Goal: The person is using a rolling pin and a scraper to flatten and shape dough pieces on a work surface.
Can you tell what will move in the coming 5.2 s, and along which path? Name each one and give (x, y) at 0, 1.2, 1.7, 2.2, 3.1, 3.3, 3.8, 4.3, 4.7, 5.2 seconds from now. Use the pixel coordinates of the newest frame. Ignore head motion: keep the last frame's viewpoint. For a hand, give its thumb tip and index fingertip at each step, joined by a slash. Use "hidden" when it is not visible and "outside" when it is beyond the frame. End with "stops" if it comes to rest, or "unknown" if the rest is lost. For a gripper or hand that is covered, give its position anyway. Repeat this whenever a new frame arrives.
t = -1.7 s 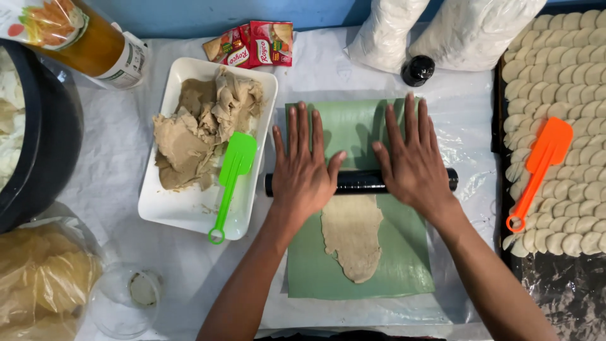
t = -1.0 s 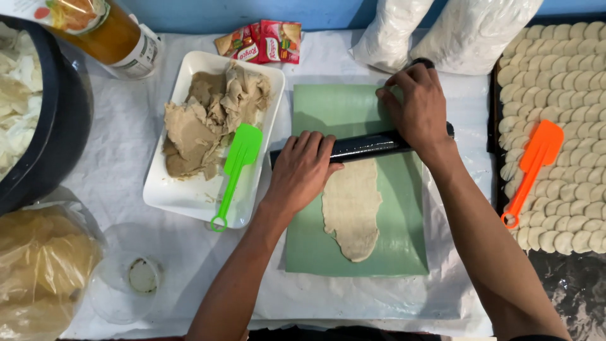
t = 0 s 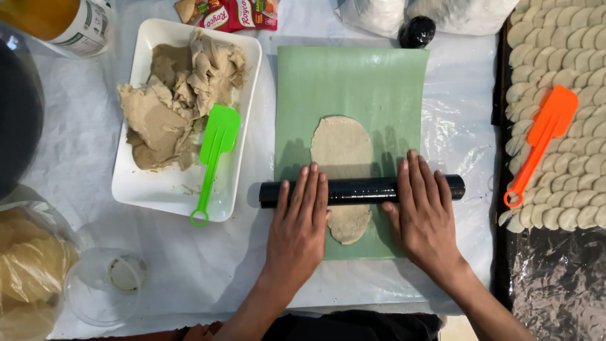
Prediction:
black rolling pin: (362, 191) (360, 224) (359, 229) (357, 206) (364, 199) (367, 206) (364, 236) (384, 215) (389, 208) (396, 226)
green plastic mat: (348, 152) (348, 152) (348, 152) (348, 152) (348, 152) (348, 152) (348, 152) (359, 143) (419, 174) (426, 188)
flat dough sheet: (343, 178) (338, 160) (336, 158) (334, 162) (343, 162) (343, 158) (340, 168) (333, 163) (390, 194) (398, 199)
left hand: (329, 212)/(322, 175) (326, 243)/(315, 206) (310, 252)/(314, 218) (326, 220)/(312, 178) (335, 202)/(316, 161) (328, 219)/(320, 183) (331, 252)/(322, 225) (328, 244)/(317, 210) (331, 235)/(322, 201) (360, 237)/(368, 205)
right hand: (387, 202)/(408, 160) (373, 232)/(380, 189) (369, 244)/(387, 197) (365, 214)/(379, 168) (385, 193)/(409, 154) (386, 217)/(412, 177) (399, 270)/(407, 250) (400, 232)/(387, 225) (453, 274)/(439, 267) (426, 262)/(440, 230)

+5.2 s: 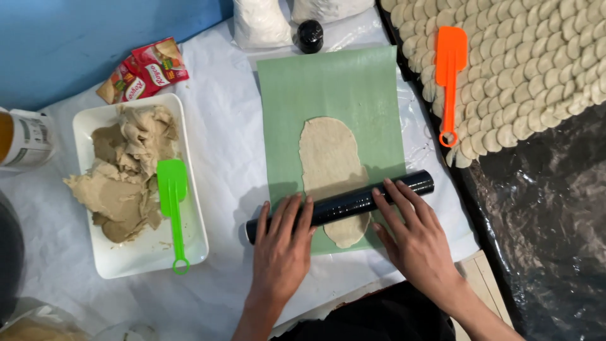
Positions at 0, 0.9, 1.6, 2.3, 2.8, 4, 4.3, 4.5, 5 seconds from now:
black rolling pin: (340, 207) (334, 199) (324, 153) (314, 190) (308, 152) (305, 134) (305, 120) (289, 116) (227, 160)
green plastic mat: (333, 150) (333, 150) (333, 150) (333, 150) (333, 150) (333, 150) (333, 150) (333, 150) (338, 169)
flat dough sheet: (334, 182) (328, 182) (332, 188) (323, 204) (333, 209) (338, 203) (326, 189) stops
left hand: (314, 229)/(309, 198) (317, 218)/(300, 186) (312, 175)/(292, 147) (293, 220)/(280, 200) (289, 143)/(259, 115) (288, 116)/(254, 83) (298, 145)/(277, 110) (284, 141)/(262, 110) (240, 187)/(200, 174)
right hand: (377, 228)/(376, 195) (356, 214)/(371, 167) (342, 90)/(351, 49) (349, 190)/(347, 159) (332, 108)/(338, 72) (325, 87)/(340, 48) (343, 36)/(342, 30) (379, 41)/(368, 36) (366, 76)/(374, 51)

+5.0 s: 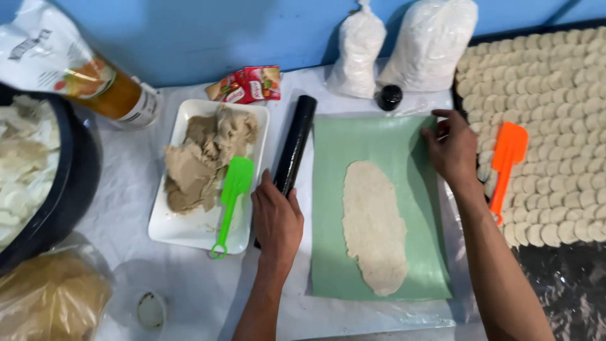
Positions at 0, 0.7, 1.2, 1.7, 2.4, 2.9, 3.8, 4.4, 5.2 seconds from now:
green spatula: (231, 202) (209, 192) (198, 178) (209, 178) (224, 172) (231, 189) (301, 246) (298, 246) (301, 255)
green plastic mat: (378, 205) (371, 187) stops
small dough lump: hidden hidden hidden hidden hidden (237, 156) (324, 221) (320, 222) (330, 228)
left hand: (293, 191)/(267, 171) (205, 212)/(201, 195) (197, 185)/(188, 196) (211, 180)/(212, 198) (223, 169)/(223, 185) (226, 189)/(236, 212) (288, 263)/(311, 233) (282, 261)/(311, 230) (296, 276)/(294, 246)
right hand: (424, 132)/(435, 114) (267, 200)/(263, 179) (239, 189)/(253, 156) (237, 188)/(254, 159) (240, 188)/(256, 159) (366, 195)/(380, 168) (413, 237)/(436, 210) stops

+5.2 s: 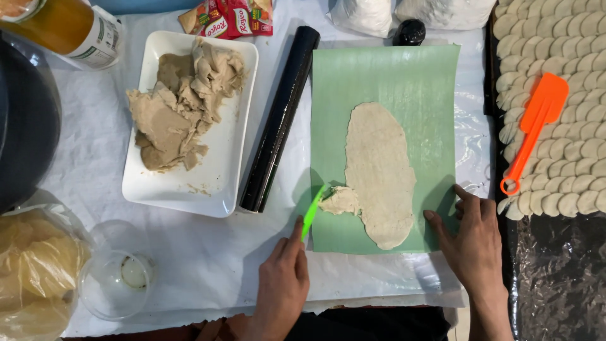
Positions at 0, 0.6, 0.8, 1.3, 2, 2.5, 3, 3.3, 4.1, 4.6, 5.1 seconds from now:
black rolling pin: (280, 118) (280, 118) (280, 118) (282, 119) (350, 198) (354, 199) (348, 166) (348, 156) (357, 209) (362, 228) (358, 203)
green spatula: (306, 228) (318, 226) (259, 186) (224, 169) stops
green plastic mat: (383, 150) (383, 150) (383, 150) (380, 152) (372, 143) stops
small dough lump: (340, 201) (355, 204) (342, 202) (342, 202) (342, 192) (341, 185) (340, 197) (343, 196) hidden hidden hidden
left hand: (300, 251)/(298, 218) (312, 253)/(317, 214) (266, 217)/(261, 180) (282, 171)/(263, 150) (305, 220)/(307, 190) (332, 211)/(311, 173) (319, 142)/(292, 112) (327, 178)/(316, 145) (336, 247)/(328, 213) (325, 248)/(324, 222) (334, 217)/(314, 182)
right hand: (427, 214)/(460, 188) (431, 214)/(461, 186) (433, 213)/(462, 185) (427, 212)/(456, 180) (429, 197)/(456, 168) (372, 187)/(376, 148) (366, 104)/(383, 68) (386, 64)/(391, 47) (376, 201)/(382, 159) (382, 242)/(392, 208) (369, 202)/(381, 159)

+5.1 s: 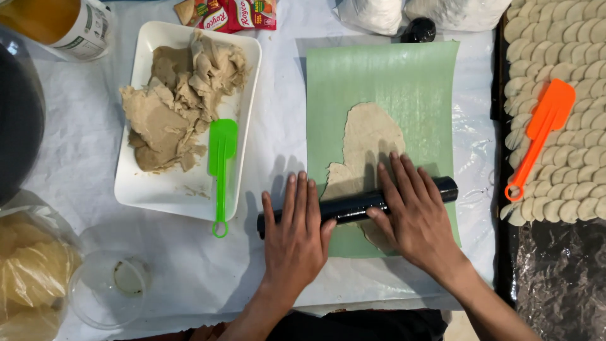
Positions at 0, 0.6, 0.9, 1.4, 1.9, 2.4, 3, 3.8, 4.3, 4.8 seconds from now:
black rolling pin: (357, 207) (350, 167) (357, 182) (365, 203) (359, 160) (361, 147) (361, 196) (368, 235) (367, 206) (370, 183)
flat dough sheet: (372, 178) (376, 182) (373, 196) (372, 179) (369, 181) (371, 181) (364, 170) (366, 170) (364, 179) (364, 167)
left hand: (333, 222)/(313, 185) (328, 191)/(311, 161) (325, 213)/(317, 180) (335, 214)/(319, 175) (332, 113)/(296, 72) (333, 167)/(326, 135) (341, 214)/(313, 169) (324, 254)/(321, 227) (337, 215)/(319, 177) (335, 168)/(313, 124)
right hand: (370, 208)/(384, 163) (375, 110)/(386, 81) (384, 154)/(395, 121) (371, 199)/(386, 157) (369, 93)/(385, 59) (398, 51)/(395, 50) (367, 173)/(386, 128) (382, 252)/(392, 221) (373, 203)/(380, 161) (369, 157)/(387, 112)

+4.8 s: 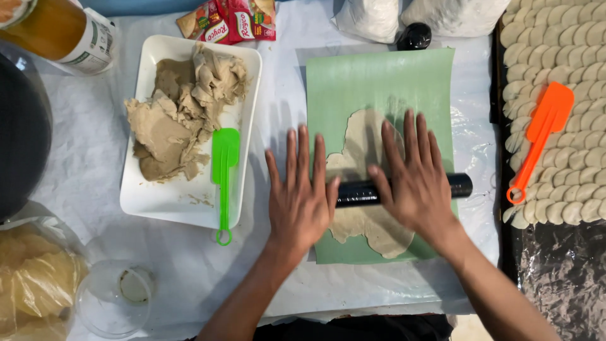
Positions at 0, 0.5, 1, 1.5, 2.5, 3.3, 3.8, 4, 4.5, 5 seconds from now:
black rolling pin: (373, 192) (370, 222) (375, 226) (375, 226) (375, 226) (374, 219) (372, 217) (373, 218) (380, 218) (376, 214)
green spatula: (224, 180) (224, 180) (211, 148) (218, 119) (273, 179) (295, 187) (294, 184) (289, 197) (210, 180) (210, 200)
small dough lump: hidden hidden hidden (234, 88) (310, 143) (330, 156) (343, 163) (335, 168) (337, 175) (337, 175)
left hand: (338, 179)/(315, 135) (235, 204)/(204, 193) (216, 164)/(211, 162) (223, 124)/(222, 134) (267, 179)/(266, 187) (274, 211)/(310, 174) (278, 208)/(304, 173) (272, 218)/(303, 188) (217, 210)/(214, 178) (338, 244)/(334, 212)
right hand: (371, 167)/(388, 122) (370, 232)/(386, 184) (271, 109)/(272, 74) (263, 79)/(252, 53) (344, 120)/(335, 91) (413, 208)/(417, 177) (410, 207)/(414, 178) (410, 206)/(412, 178) (404, 235)/(402, 198) (385, 199)/(383, 162)

